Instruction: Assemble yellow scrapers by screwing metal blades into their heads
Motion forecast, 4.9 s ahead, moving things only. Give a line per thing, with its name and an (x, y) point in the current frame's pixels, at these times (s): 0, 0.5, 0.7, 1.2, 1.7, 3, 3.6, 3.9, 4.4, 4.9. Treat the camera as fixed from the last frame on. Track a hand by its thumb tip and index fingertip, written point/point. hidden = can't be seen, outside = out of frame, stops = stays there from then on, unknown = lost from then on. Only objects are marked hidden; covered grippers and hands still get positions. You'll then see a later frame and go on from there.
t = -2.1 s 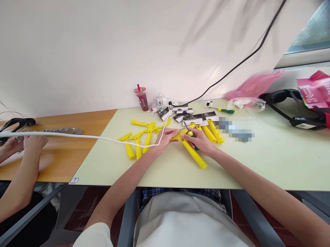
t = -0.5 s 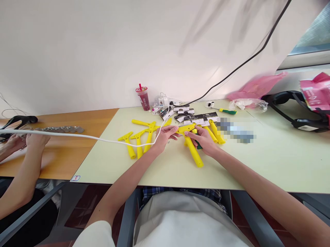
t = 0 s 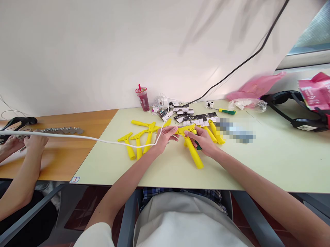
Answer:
yellow plastic scraper: (191, 146) (192, 147) (192, 147) (192, 147) (192, 147) (188, 150) (189, 151) (189, 152) (189, 154) (187, 155)
left hand: (180, 127)/(180, 129) (180, 128)/(180, 125) (180, 129)/(181, 125) (181, 131)/(181, 126) (181, 131)/(180, 126) (164, 148)/(161, 148) (163, 144)/(163, 141) (167, 140)/(165, 140) (171, 135)/(169, 136) (178, 139)/(174, 140)

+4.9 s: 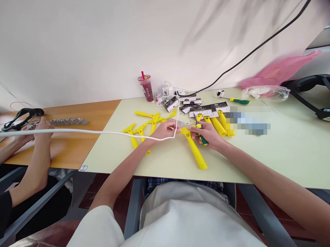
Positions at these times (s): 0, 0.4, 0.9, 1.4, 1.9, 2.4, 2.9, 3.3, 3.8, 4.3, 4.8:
yellow plastic scraper: (193, 147) (193, 146) (193, 147) (191, 148) (186, 154) (186, 154) (188, 141) (189, 139) (191, 122) (181, 116) (154, 111)
green and yellow screwdriver: (201, 133) (201, 134) (200, 132) (199, 134) (195, 138) (195, 138) (203, 130) (204, 131) (211, 127) (213, 124) (188, 114)
left hand: (184, 131)/(179, 132) (182, 128)/(178, 126) (171, 139)/(169, 137) (174, 124)/(171, 127) (187, 137)/(181, 136) (186, 135)/(181, 131) (181, 136)/(176, 125) (197, 139)/(187, 123) (190, 133)/(194, 117) (189, 110)/(183, 102) (158, 102)/(156, 98)
right hand: (185, 127)/(193, 130) (185, 128)/(192, 130) (185, 128)/(191, 130) (186, 127)/(189, 130) (181, 133)/(186, 135) (181, 134)/(186, 136) (192, 123)/(194, 125) (190, 121)/(197, 124) (198, 115)/(203, 120) (204, 109)/(200, 115) (186, 119)/(182, 115)

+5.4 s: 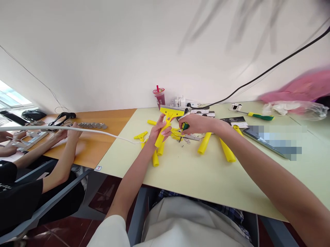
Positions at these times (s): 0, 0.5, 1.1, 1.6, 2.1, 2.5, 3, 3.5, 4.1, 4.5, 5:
yellow plastic scraper: (164, 127) (164, 125) (172, 132) (173, 132) (172, 132) (173, 133) (174, 135) stops
green and yellow screwdriver: (184, 127) (186, 124) (201, 100) (198, 103) (197, 104) (198, 106) stops
left hand: (168, 121)/(169, 111) (168, 120)/(165, 110) (178, 126)/(177, 120) (178, 126)/(178, 120) (177, 126)/(177, 120) (181, 128)/(180, 122) (182, 129)/(181, 123) (181, 129)/(181, 123) (181, 129)/(181, 124) (181, 129)/(181, 124) (184, 130)/(182, 124)
right hand: (182, 134)/(183, 131) (184, 131)/(184, 128) (194, 104)/(198, 103) (192, 108)/(195, 106) (192, 109)/(195, 107) (193, 111)/(196, 108) (194, 112)/(196, 110) (192, 111)/(196, 109) (195, 112)/(196, 111) stops

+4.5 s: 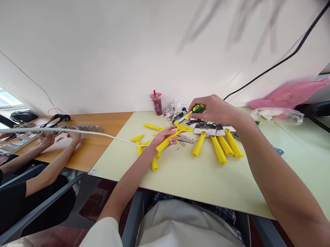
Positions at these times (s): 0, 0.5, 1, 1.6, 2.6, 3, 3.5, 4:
yellow plastic scraper: (170, 138) (170, 139) (171, 138) (172, 138) (187, 149) (185, 147) stops
green and yellow screwdriver: (193, 112) (193, 112) (193, 112) (191, 111) (185, 116) (189, 114) stops
left hand: (177, 131)/(177, 127) (179, 132)/(178, 127) (179, 132)/(177, 127) (181, 130)/(177, 126) (197, 142)/(189, 136) (192, 138)/(185, 134) (191, 136)/(184, 132) (191, 136)/(183, 132)
right hand: (190, 116)/(191, 115) (190, 117)/(192, 115) (190, 116)/(192, 116) (185, 114)/(189, 113) (178, 117)/(180, 116) (186, 118)/(184, 113) (189, 117)/(187, 111) (186, 116)/(185, 112)

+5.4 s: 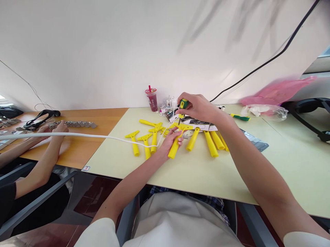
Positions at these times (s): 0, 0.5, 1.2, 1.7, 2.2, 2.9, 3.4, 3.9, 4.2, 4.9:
yellow plastic scraper: (177, 140) (178, 141) (176, 139) (174, 137) (172, 135) (169, 134) (155, 130) (153, 127) (154, 127) (166, 134)
green and yellow screwdriver: (183, 108) (183, 107) (183, 109) (183, 104) (180, 105) (178, 105) (176, 109) (168, 124) (167, 124) (190, 99)
left hand: (184, 131)/(178, 128) (185, 132)/(178, 128) (183, 131)/(176, 127) (181, 128)/(174, 124) (177, 127)/(172, 121) (176, 124)/(167, 120) (159, 118)/(151, 117) (157, 117)/(150, 115) (157, 117)/(150, 116) (173, 125)/(167, 123)
right hand: (177, 112)/(180, 106) (176, 112)/(178, 105) (177, 112)/(180, 108) (175, 109)/(177, 100) (173, 112)/(173, 103) (168, 108)/(173, 102) (168, 111)/(171, 108) (163, 128)/(165, 125) (164, 128)/(166, 125) (180, 101)/(186, 98)

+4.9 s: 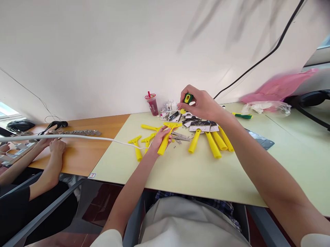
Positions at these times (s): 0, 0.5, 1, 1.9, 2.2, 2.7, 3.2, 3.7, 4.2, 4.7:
green and yellow screwdriver: (186, 103) (184, 106) (184, 106) (181, 109) (182, 110) (182, 111) (181, 115) stops
right hand: (177, 106)/(183, 101) (176, 109)/(181, 105) (176, 109)/(181, 106) (177, 113)/(175, 109) (175, 112)/(176, 111) (175, 115)/(177, 112) (177, 118)/(177, 114) (175, 119)/(177, 115) (175, 117)/(177, 113) (175, 118)/(178, 112)

